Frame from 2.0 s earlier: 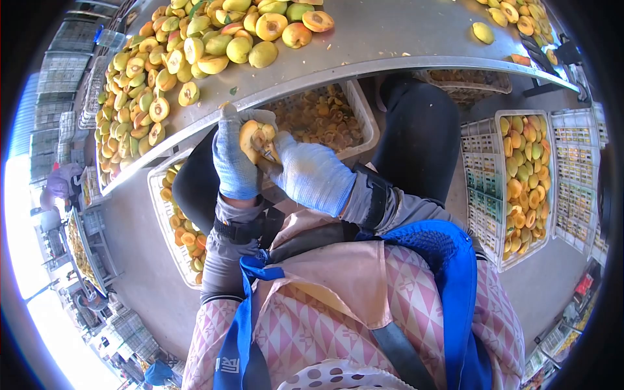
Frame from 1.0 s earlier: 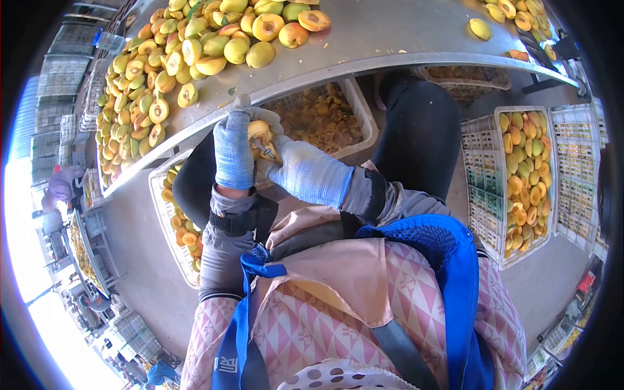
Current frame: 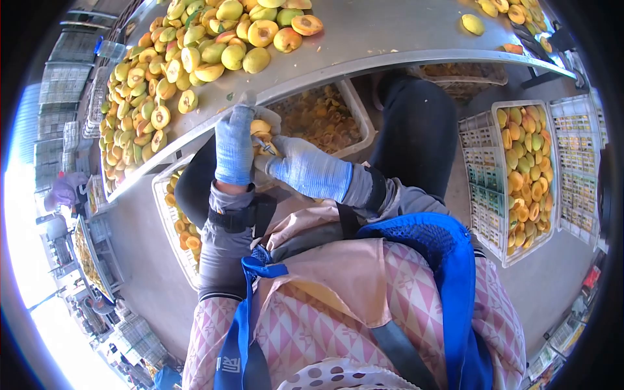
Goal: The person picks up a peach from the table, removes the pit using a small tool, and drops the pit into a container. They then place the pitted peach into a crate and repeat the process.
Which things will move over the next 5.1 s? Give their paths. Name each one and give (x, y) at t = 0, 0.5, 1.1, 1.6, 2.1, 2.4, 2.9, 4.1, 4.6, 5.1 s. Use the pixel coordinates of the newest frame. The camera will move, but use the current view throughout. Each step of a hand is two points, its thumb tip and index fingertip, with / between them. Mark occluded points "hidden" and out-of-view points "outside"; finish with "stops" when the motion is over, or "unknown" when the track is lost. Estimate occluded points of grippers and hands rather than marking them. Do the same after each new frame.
small pitting tool: (268, 148) (265, 150) (262, 142) (268, 151) (261, 101) (273, 108) (271, 127) (278, 121) (275, 133) (276, 133)
yellow peach half: (259, 134) (258, 138) (213, 155) hidden hidden hidden hidden hidden hidden hidden
yellow peach half: (187, 101) (187, 101) (187, 101) (187, 101) (221, 104) (254, 121) (245, 120) (258, 112) (263, 121) (258, 123)
left hand: (252, 102)/(272, 121) (248, 103)/(267, 121) (185, 132)/(210, 132) (153, 139)/(148, 134) (221, 107)/(212, 99) (232, 106)/(253, 98) (222, 109)/(239, 97) (256, 120)/(249, 105) (242, 111)/(252, 100) (246, 102)/(262, 97)
right hand: (256, 168)/(256, 154) (257, 168)/(254, 152) (265, 152)/(264, 142) (266, 164)/(280, 147) (250, 116)/(263, 101) (264, 123)/(277, 106) (265, 143)/(285, 130) (260, 128)/(260, 121) (271, 151)/(285, 128) (267, 147)/(279, 126)

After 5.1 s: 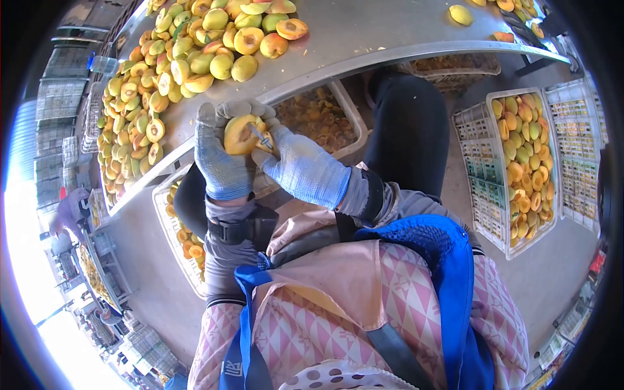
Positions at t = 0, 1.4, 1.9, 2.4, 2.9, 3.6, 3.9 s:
left hand: (231, 114)/(247, 108) (223, 104)/(246, 114) (220, 109)/(248, 115) (224, 109)/(250, 115) (222, 113)/(248, 119) (217, 114)/(244, 115) (216, 120)/(241, 117)
right hand: (257, 156)/(268, 134) (259, 161)/(270, 143) (262, 164)/(271, 145) (262, 166)/(268, 142) (262, 168)/(268, 149) (273, 169)/(274, 145) (272, 166)/(278, 152)

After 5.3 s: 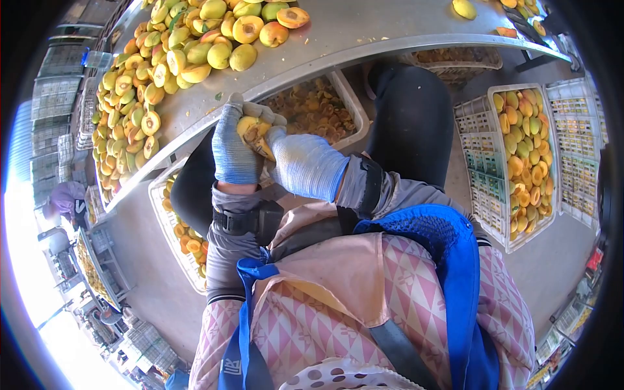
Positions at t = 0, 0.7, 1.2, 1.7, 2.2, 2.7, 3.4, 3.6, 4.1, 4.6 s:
small pitting tool: (261, 145) (259, 152) (260, 154) (259, 136) (262, 150) (250, 141) (253, 157) (259, 133) (262, 138) (261, 145)
yellow peach half: (252, 132) (250, 136) (248, 136) (206, 146) hidden hidden hidden hidden hidden hidden
yellow peach half: (151, 147) (151, 147) (151, 147) (151, 147) (151, 147) (153, 133) (236, 128) (234, 130) (246, 131) (245, 133)
peach pit with yellow flesh: hidden hidden hidden hidden hidden hidden (237, 128) (235, 129) (248, 131) (248, 135)
left hand: (234, 99)/(257, 115) (222, 103)/(260, 120) (223, 103)/(255, 119) (168, 132)/(206, 123) (151, 203)/(150, 204) (157, 132)/(146, 132) (210, 118)/(236, 107) (206, 118)/(231, 104) (234, 121)/(239, 107) (220, 111)/(251, 111)
right hand: (274, 168)/(280, 150) (260, 169)/(259, 154) (256, 168)/(256, 155) (259, 147)/(264, 145) (261, 161)/(272, 149) (247, 153)/(257, 140) (254, 173)/(257, 150) (253, 151)/(271, 131) (260, 155)/(273, 135) (272, 162)/(276, 141)

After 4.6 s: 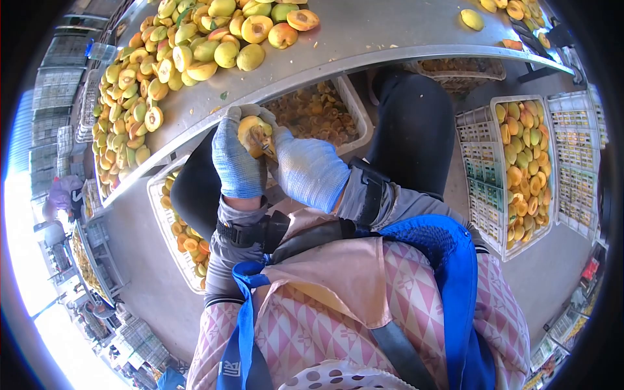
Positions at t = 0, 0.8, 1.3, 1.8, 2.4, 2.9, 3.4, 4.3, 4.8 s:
small pitting tool: (267, 147) (266, 150) (265, 151) (266, 155) (265, 156) (267, 150) (267, 143) (251, 134) (263, 119)
yellow peach half: (253, 135) (252, 138) (257, 137) (259, 137) (258, 136) (255, 132) (214, 148) hidden hidden
yellow peach half: (153, 118) (153, 118) (153, 118) (153, 118) (153, 118) (153, 118) (153, 118) (163, 109) (252, 137)
peach pit with yellow flesh: hidden hidden hidden hidden hidden hidden hidden (164, 109) (255, 137)
left hand: (229, 111)/(260, 112) (222, 108)/(259, 114) (236, 108)/(268, 116) (238, 107)/(270, 121) (237, 97)/(269, 121) (234, 100)/(260, 118) (180, 127)/(208, 128) (167, 103)/(161, 100) (229, 122)/(251, 112)
right hand: (278, 165)/(283, 143) (267, 170)/(272, 151) (271, 173)/(276, 155) (265, 172)/(269, 160) (264, 175)/(266, 159) (261, 169)/(266, 150) (264, 148)/(264, 143) (246, 150)/(254, 131) (259, 137)/(263, 113)

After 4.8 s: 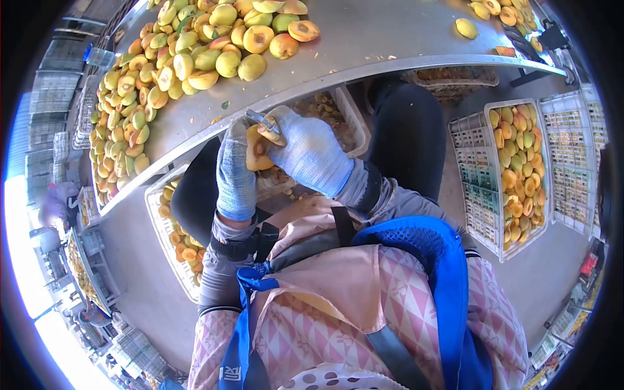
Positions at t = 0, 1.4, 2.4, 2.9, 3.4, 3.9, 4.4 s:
small pitting tool: (268, 129) (275, 149) (274, 157) (274, 162) (273, 162) (272, 156) (275, 148)
yellow peach half: (257, 147) (263, 138) (263, 143) (267, 142) (268, 144) (263, 137) (243, 140)
left hand: (235, 132)/(256, 122) (244, 131)/(261, 116) (235, 116)/(276, 125) (252, 111)/(282, 130) (250, 113)/(279, 129) (249, 110)/(270, 122) (221, 116)/(248, 113)
right hand: (264, 147)/(268, 124) (274, 163)/(288, 152) (275, 179)/(279, 151) (286, 181)/(291, 159) (268, 182)/(267, 170) (273, 168)/(275, 152) (273, 160)/(270, 162)

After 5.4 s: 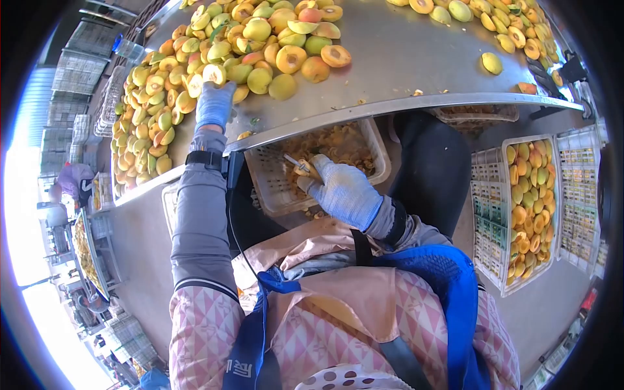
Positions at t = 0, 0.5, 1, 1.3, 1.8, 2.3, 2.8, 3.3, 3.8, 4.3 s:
small pitting tool: (304, 169) (310, 139) (309, 154) (300, 161) (299, 175) (297, 177) (294, 180) (299, 172) (306, 168) (294, 178)
orange-yellow peach half: (237, 94) (280, 147) (274, 161) (272, 155) (285, 159) (290, 160) (290, 161) (297, 155) (236, 174) hidden
left hand: (236, 84)/(225, 89) (272, 150)/(274, 133) (261, 152)/(274, 142) (241, 147)/(263, 133) (254, 148)/(280, 138) (269, 146)/(283, 139) (277, 145)/(283, 140) (283, 137)/(296, 135) (208, 159)/(233, 154) (175, 155)/(176, 156)
right hand: (303, 182)/(316, 168) (293, 162)/(299, 143) (304, 173)/(319, 160) (298, 177)/(312, 164) (294, 188)/(305, 170) (290, 196)/(298, 176) (300, 200)/(306, 179) (301, 182)/(295, 196) (304, 180)/(316, 172) (295, 195)/(310, 180)

